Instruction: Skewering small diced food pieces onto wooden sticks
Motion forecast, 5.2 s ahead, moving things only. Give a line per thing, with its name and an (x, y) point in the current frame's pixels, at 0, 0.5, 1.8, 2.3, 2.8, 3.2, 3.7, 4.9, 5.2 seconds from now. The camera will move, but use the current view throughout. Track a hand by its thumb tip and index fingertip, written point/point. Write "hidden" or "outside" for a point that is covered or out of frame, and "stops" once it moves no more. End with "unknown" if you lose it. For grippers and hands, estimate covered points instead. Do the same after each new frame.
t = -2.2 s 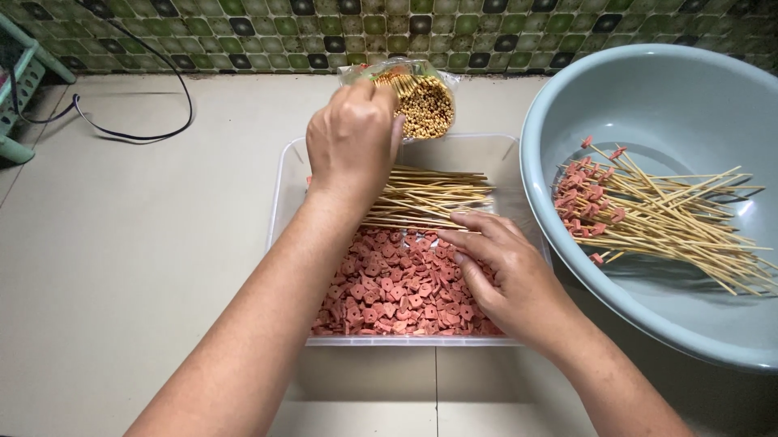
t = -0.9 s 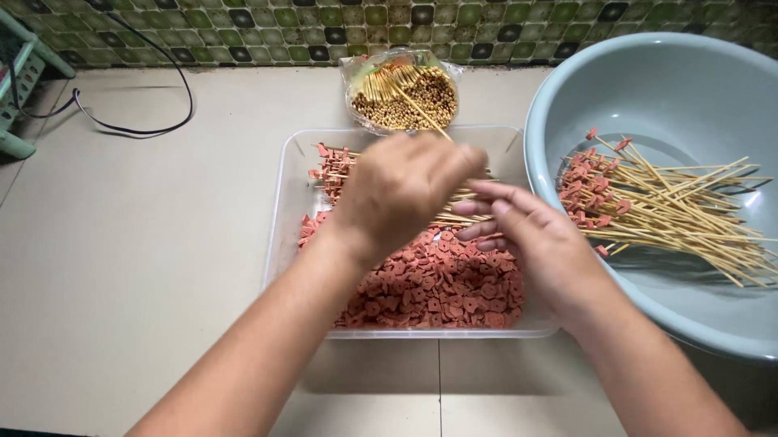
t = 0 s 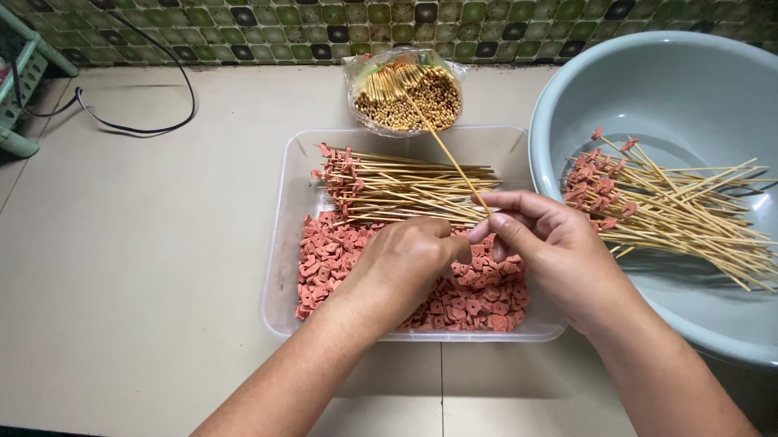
wooden skewer: (451, 158) (432, 173) (453, 156) (439, 166) (425, 178) (416, 191) stops
left hand: (464, 263)/(454, 257) (455, 298)/(441, 289) (456, 259)/(457, 250) (422, 201)/(428, 195) (393, 170)/(401, 163) (370, 158)/(375, 141) (352, 151)/(356, 136) (369, 157)/(374, 147) (373, 160)/(375, 148)
right hand: (494, 216)/(477, 201) (478, 226)/(461, 205) (493, 219)/(475, 186) (488, 225)/(467, 191) (483, 235)/(459, 205) (476, 243)/(449, 210) stops

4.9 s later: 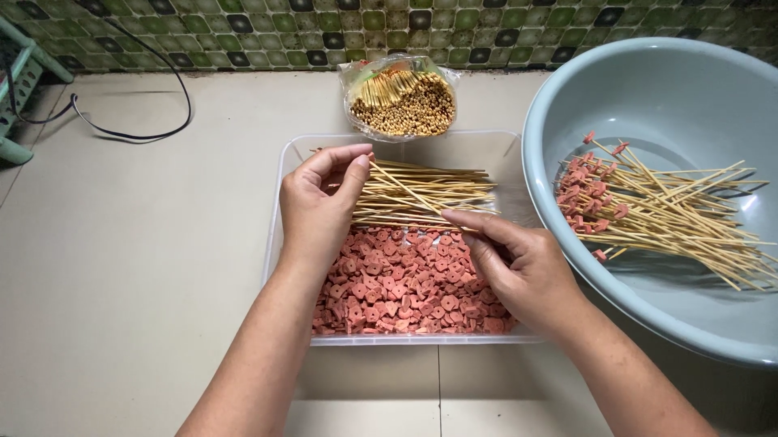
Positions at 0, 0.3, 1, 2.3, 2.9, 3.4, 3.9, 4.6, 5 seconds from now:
wooden skewer: hidden hidden hidden hidden hidden (464, 138) (471, 170) (447, 175) (441, 176)
left hand: (366, 160)/(371, 150) (370, 163)/(372, 151) (401, 198)/(397, 188) (398, 120)/(385, 107) (393, 99)/(388, 102) (509, 200)/(522, 189) (542, 302)/(536, 312) (442, 301)/(423, 256) (419, 299)/(437, 288)
right hand: (472, 243)/(446, 214) (473, 244)/(446, 214) (472, 240)/(449, 216) (470, 244)/(445, 221) (468, 244)/(445, 223) (490, 226)/(473, 218) (488, 222)/(476, 180) (484, 227)/(461, 202) (481, 229)/(459, 208)

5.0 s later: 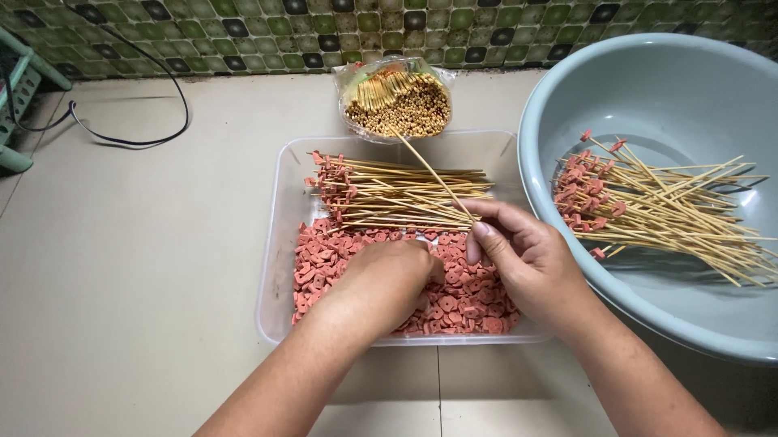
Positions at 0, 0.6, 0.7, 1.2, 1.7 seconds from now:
left hand: (418, 299)/(436, 288) (428, 274)/(427, 282) (427, 270)/(428, 280) (431, 295)/(432, 283) (423, 189)/(428, 180)

